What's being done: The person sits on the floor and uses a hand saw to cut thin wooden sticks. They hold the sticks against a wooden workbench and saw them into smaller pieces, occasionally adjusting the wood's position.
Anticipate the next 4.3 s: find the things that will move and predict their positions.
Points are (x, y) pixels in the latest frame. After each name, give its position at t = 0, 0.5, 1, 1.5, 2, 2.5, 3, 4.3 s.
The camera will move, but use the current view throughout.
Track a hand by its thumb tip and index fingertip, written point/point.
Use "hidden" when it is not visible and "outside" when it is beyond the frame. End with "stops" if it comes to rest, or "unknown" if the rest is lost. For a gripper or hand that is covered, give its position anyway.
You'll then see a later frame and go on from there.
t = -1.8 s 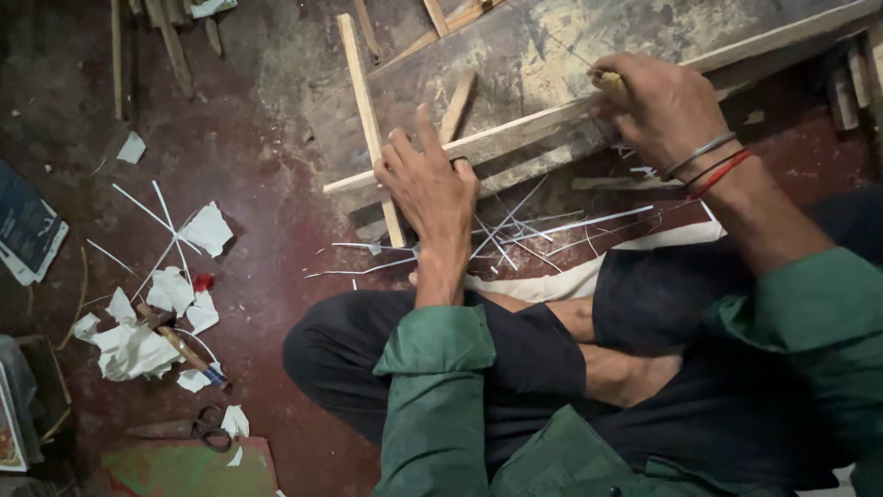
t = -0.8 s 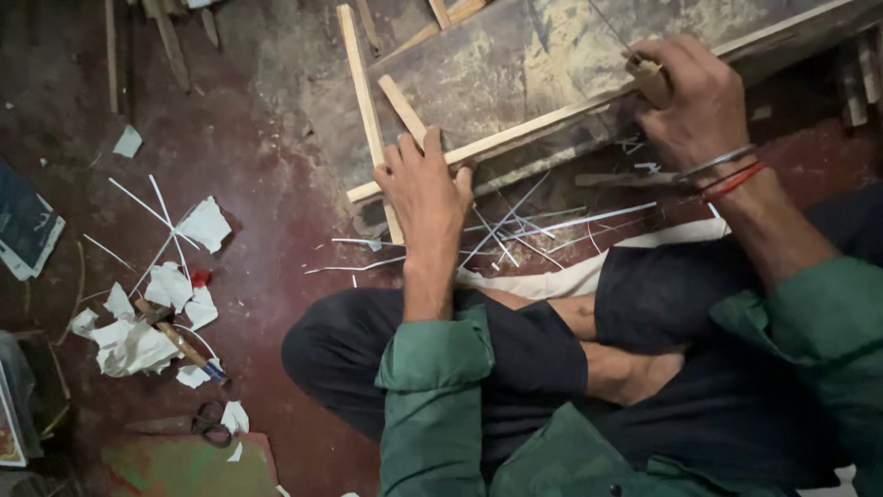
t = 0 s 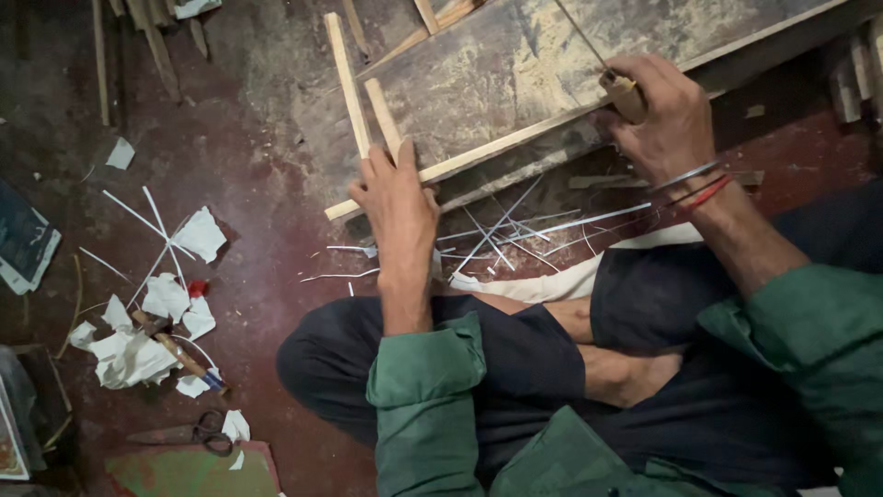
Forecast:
hand saw with wooden handle: (604, 68) (612, 63) (552, 115) (564, 142) (582, 192) (554, 110) (556, 113) (555, 126)
long thin wooden strip: (588, 108) (594, 107) (571, 111) (577, 118) (578, 118) (575, 117) (575, 119) (567, 119)
left hand: (430, 193)/(407, 142) (529, 107)/(513, 119) (534, 130)/(516, 104) (534, 133)/(521, 123) (542, 137)/(523, 116) (537, 137)/(521, 124) (543, 135)/(524, 123) (542, 133)/(520, 116)
right hand: (591, 121)/(601, 74) (602, 112)/(626, 69) (561, 157)/(572, 153) (556, 180)/(570, 175) (579, 227)/(593, 214) (550, 151)/(567, 145) (551, 152)/(569, 143) (549, 155)/(566, 151)

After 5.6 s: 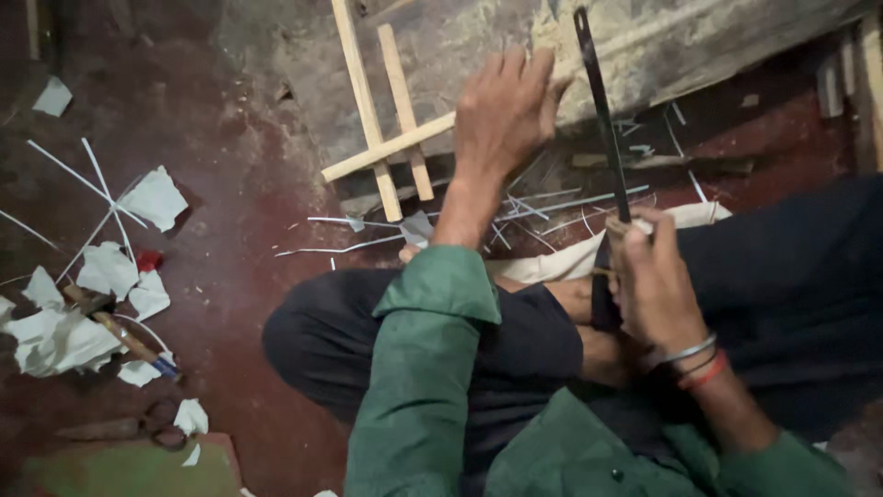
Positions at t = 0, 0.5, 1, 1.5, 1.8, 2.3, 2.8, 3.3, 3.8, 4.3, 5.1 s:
hand saw with wooden handle: (617, 179) (616, 169) (571, 83) (566, 93) (575, 109) (551, 57) (571, 108) (566, 103) (576, 121) (572, 104) (563, 113)
long thin wooden strip: (566, 75) (558, 72) (548, 71) (547, 76) (555, 75) (528, 71) (510, 75) (539, 69) (538, 82) (533, 74) (511, 75)
left hand: (564, 87)/(539, 75) (541, 84)/(514, 86) (538, 78)/(510, 80) (539, 84)/(505, 87) (536, 80)/(506, 86) (533, 88)/(507, 88) (514, 72)/(500, 70) (513, 73)/(505, 50) (522, 71)/(499, 68) (522, 83)/(513, 80) (498, 84)/(491, 79)
right hand: (628, 231)/(626, 217) (627, 204)/(617, 181) (588, 112)/(582, 111) (586, 106)/(583, 110) (580, 119)/(576, 128) (577, 101)/(573, 112) (587, 129)/(583, 141) (575, 98)/(569, 111) (578, 102)/(575, 111) (589, 103)/(586, 119) (594, 144)/(589, 160)

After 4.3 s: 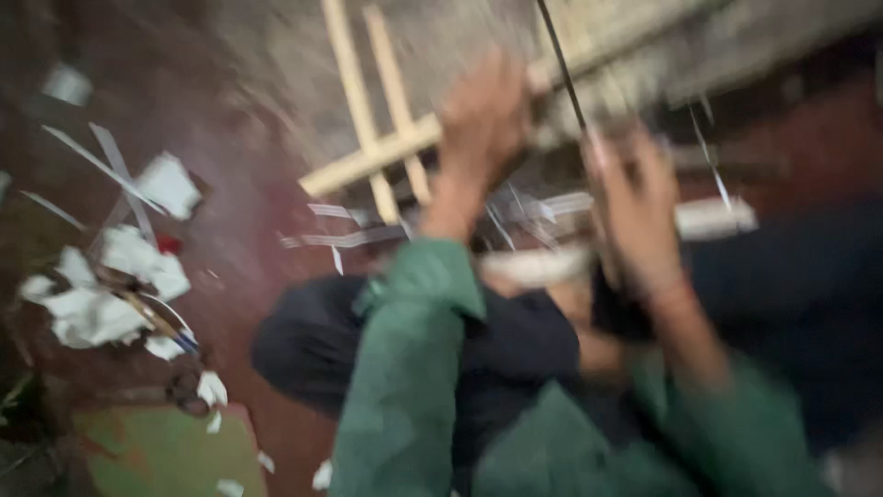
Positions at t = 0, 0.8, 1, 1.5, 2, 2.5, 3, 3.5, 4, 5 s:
hand saw with wooden handle: (579, 117) (570, 125) (568, 134) (577, 168) (566, 99) (563, 129) (572, 150) (572, 134) (563, 94) (577, 143)
long thin wooden strip: (541, 76) (517, 77) (513, 72) (555, 96) (543, 93) (525, 85) (539, 83) (521, 66) (518, 69) (581, 79)
left hand: (529, 86)/(519, 82) (502, 85)/(495, 80) (517, 86)/(493, 84) (498, 74)/(481, 64) (499, 76)/outside (486, 70)/(436, 15) (482, 58)/outside (481, 48)/outside (490, 64)/(466, 25) (512, 80)/(496, 90)
right hand: (598, 117)/(595, 133) (601, 162)/(596, 177) (602, 169)/(595, 172) (592, 201)/(582, 186) (586, 148)/(577, 151) (582, 153)/(575, 151) (581, 144)/(574, 138) (593, 154)/(579, 151) (594, 149)/(583, 141) (602, 199)/(589, 176)

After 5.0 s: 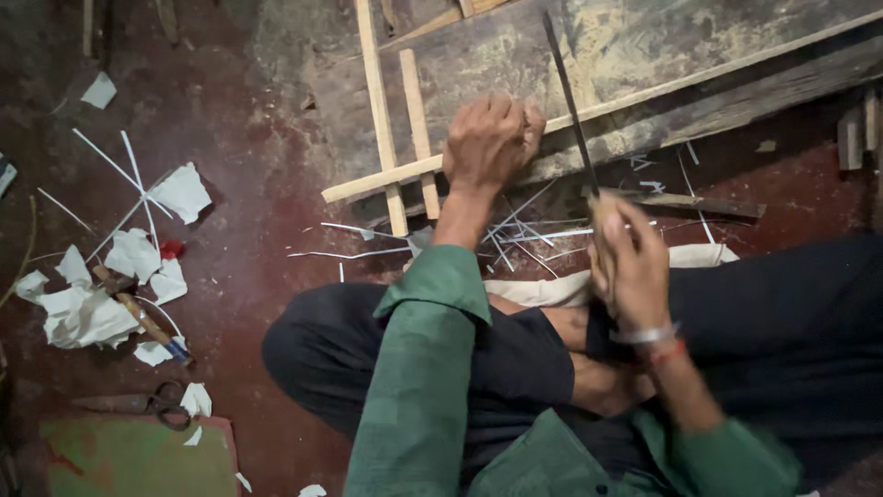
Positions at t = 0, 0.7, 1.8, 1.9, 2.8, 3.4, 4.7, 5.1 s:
hand saw with wooden handle: (588, 168) (587, 167) (581, 165) (576, 184) (584, 134) (601, 133) (594, 191) (601, 183)
long thin wooden strip: (593, 112) (584, 112) (592, 150) (589, 164) (586, 109) (600, 105) (605, 125) (579, 118)
short wooden stick: (419, 134) (419, 134) (419, 134) (419, 134) (419, 134) (436, 167) (517, 132) (520, 129)
left hand: (530, 109)/(514, 118) (521, 103)/(505, 123) (537, 114)/(518, 116) (534, 133)/(513, 140) (548, 131)/(514, 126) (458, 208)/(433, 184) (487, 112)/(485, 140) (497, 120)/(491, 156)
right hand: (609, 221)/(597, 201) (607, 202)/(597, 188) (597, 207)/(585, 193) (586, 226)/(576, 213) (586, 176)/(608, 152) (592, 171)/(616, 159) (583, 222)/(598, 216) (603, 216)/(614, 199)

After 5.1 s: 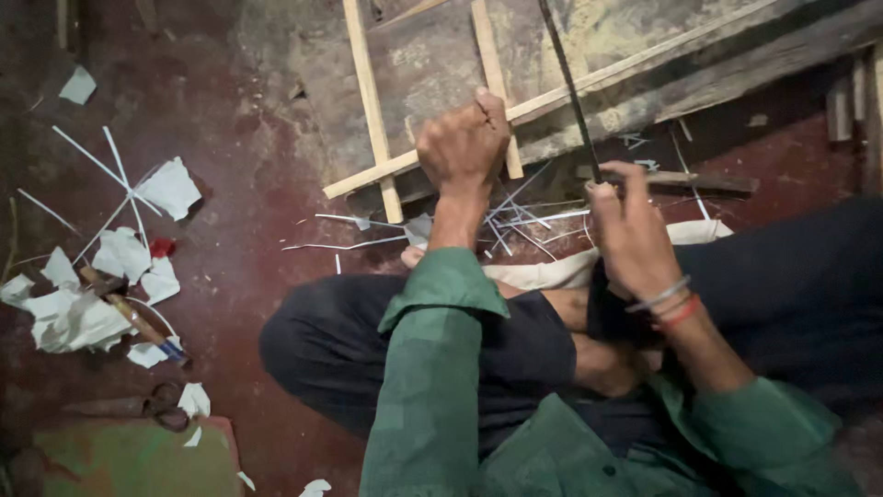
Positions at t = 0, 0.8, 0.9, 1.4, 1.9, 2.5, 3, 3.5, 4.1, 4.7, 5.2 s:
hand saw with wooden handle: (590, 155) (593, 159) (593, 140) (588, 134) (601, 158) (597, 160) (593, 163) (584, 114) (598, 160) (645, 144) (604, 140)
long thin wooden strip: (566, 92) (576, 106) (551, 95) (583, 134) (581, 103) (590, 121) (578, 104) (569, 109) (598, 133) (599, 101) (599, 97)
left hand: (484, 98)/(479, 135) (495, 90)/(481, 120) (490, 98)/(476, 134) (508, 111)/(493, 134) (501, 95)/(488, 132) (510, 95)/(487, 130) (495, 90)/(475, 119) (498, 112)/(489, 145) (509, 120)/(495, 140) (502, 107)/(491, 129) (501, 99)/(493, 122)
right hand: (594, 188)/(604, 170) (605, 158)/(598, 160) (603, 168)/(598, 172) (598, 153)/(591, 153) (602, 170)/(596, 173) (600, 180)/(592, 186) (602, 166)/(598, 165) (603, 163)/(594, 162) (616, 183)/(615, 180) (606, 195)/(633, 180) (607, 183)/(611, 169)

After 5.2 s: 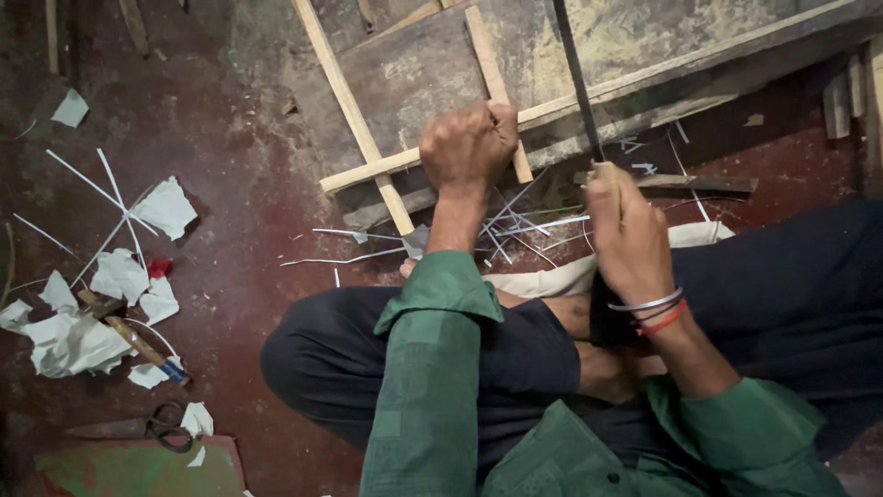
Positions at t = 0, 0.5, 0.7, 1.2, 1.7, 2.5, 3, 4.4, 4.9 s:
hand saw with wooden handle: (593, 138) (589, 137) (588, 139) (580, 134) (577, 136) (567, 103) (574, 143) (596, 164) (590, 136)
long thin wooden strip: (588, 95) (585, 94) (583, 94) (563, 93) (552, 88) (550, 118) (542, 105) (578, 92) (597, 125)
left hand: (490, 101)/(483, 123) (491, 101)/(480, 122) (490, 102)/(481, 121) (485, 99)/(476, 129) (474, 92)/(468, 120) (493, 125)/(481, 150) (477, 118)/(461, 143) (483, 91)/(474, 117) (503, 124)/(491, 143)
right hand: (598, 181)/(602, 166) (606, 177)/(609, 168) (600, 189)/(601, 183) (601, 174)/(602, 176) (594, 170)/(594, 175) (585, 155)/(579, 162) (591, 186)/(587, 188) (608, 190)/(604, 193) (603, 178)/(605, 175)

